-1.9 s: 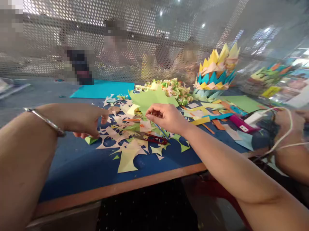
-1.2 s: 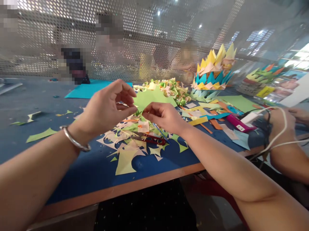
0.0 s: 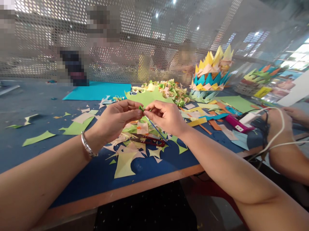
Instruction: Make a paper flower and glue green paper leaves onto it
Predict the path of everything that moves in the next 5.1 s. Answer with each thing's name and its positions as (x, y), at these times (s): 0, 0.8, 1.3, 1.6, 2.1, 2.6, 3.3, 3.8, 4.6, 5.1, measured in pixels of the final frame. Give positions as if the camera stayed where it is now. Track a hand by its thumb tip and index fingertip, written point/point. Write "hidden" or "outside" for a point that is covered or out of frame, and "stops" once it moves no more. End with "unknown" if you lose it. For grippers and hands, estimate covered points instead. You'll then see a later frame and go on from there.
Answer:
small green paper flower: (142, 109) (144, 112) (145, 113) (142, 114) (143, 114) (141, 120) (140, 126) (144, 116) (142, 118) (142, 119)
left hand: (142, 113)/(140, 108) (146, 117)/(145, 112) (145, 118)/(141, 115) (143, 117)/(138, 116) (142, 115)/(139, 110) (140, 119)/(137, 115) (141, 117)/(140, 115) (144, 120)/(138, 109) (141, 117)/(138, 111) unknown
right hand: (141, 116)/(146, 116) (145, 117)/(147, 117) (147, 115)/(147, 115) (146, 117)/(145, 116) (146, 118)/(146, 118) (145, 123)/(144, 122) (144, 129)/(142, 126) (145, 120)/(145, 117) (146, 123)/(144, 120) (146, 123)/(144, 120)

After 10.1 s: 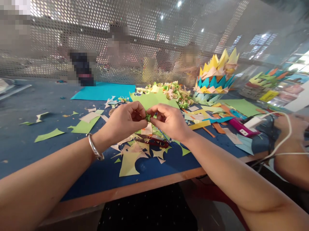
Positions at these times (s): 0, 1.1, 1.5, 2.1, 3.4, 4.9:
left hand: (146, 123)/(143, 119) (143, 120)/(143, 120) (143, 115)/(145, 114) (140, 115)/(145, 118) (145, 119)/(144, 119) (143, 120)/(141, 123)

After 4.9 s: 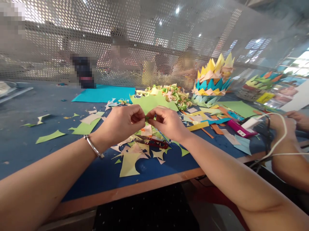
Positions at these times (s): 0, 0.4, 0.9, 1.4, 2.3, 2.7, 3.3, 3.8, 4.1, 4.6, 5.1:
small green paper flower: (146, 118) (145, 119) (138, 108) (136, 105) (134, 102) (135, 103) (141, 108) (142, 109) (143, 111) stops
blue hot glue gun: hidden hidden (161, 117) (166, 118) (168, 110) (174, 100) (180, 97) (174, 107) (174, 108) stops
left hand: (143, 121)/(141, 124) (142, 123)/(140, 126) (136, 110)/(134, 111) (135, 108)/(131, 107) (132, 107)/(130, 107) (134, 107)/(130, 107) (141, 113)/(137, 112) (143, 113)/(138, 112) (143, 114)/(139, 112) stops
right hand: (147, 121)/(149, 122) (146, 123)/(148, 124) (161, 116)/(165, 118) (168, 118)/(174, 120) (170, 118)/(173, 117) (175, 107)/(178, 106) (176, 108)/(178, 110) (171, 118)/(179, 126) stops

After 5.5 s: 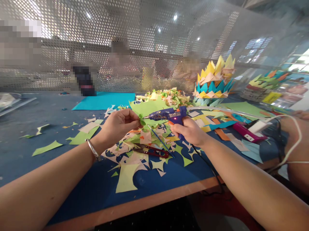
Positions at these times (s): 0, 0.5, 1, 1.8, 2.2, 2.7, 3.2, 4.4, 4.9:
small green paper flower: (142, 119) (140, 118) (136, 115) (134, 114) (134, 114) (134, 114) (138, 118) (142, 121) (142, 120)
blue hot glue gun: (171, 116) (173, 115) (176, 120) (172, 125) (172, 125) (172, 125) hidden hidden hidden
tiny orange paper piece: hidden hidden hidden hidden hidden (140, 138) (145, 123) stops
left hand: (142, 124)/(138, 122) (140, 121)/(135, 119) (137, 116)/(131, 116) (132, 118)/(130, 116) (132, 118)/(130, 116) (132, 118)/(130, 116) (138, 123)/(135, 121) (141, 126)/(138, 126) (141, 125)/(138, 125)
right hand: (170, 128)/(179, 137) (170, 125)/(178, 130) (170, 123)/(177, 128) (146, 136)/(142, 137) (143, 138)/(141, 139) (143, 137)/(142, 139) (150, 121)/(148, 124) (149, 122)/(147, 123) (149, 120)/(146, 120)

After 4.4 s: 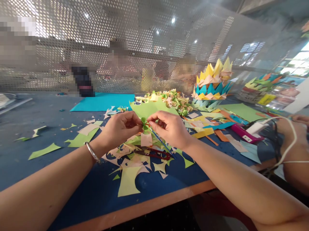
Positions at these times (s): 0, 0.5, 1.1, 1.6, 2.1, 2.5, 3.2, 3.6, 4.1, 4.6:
tiny orange paper piece: (147, 124) (146, 122) (146, 121) (146, 121) (146, 119) (146, 118) (146, 119) (145, 118) stops
left hand: (143, 128)/(140, 127) (142, 127)/(140, 126) (143, 125)/(140, 126) (143, 127)/(140, 128) (141, 123)/(138, 123) (141, 123)/(139, 123) (141, 124)/(138, 126) (142, 126)/(140, 127) (143, 126)/(141, 128) (141, 122)/(137, 123)

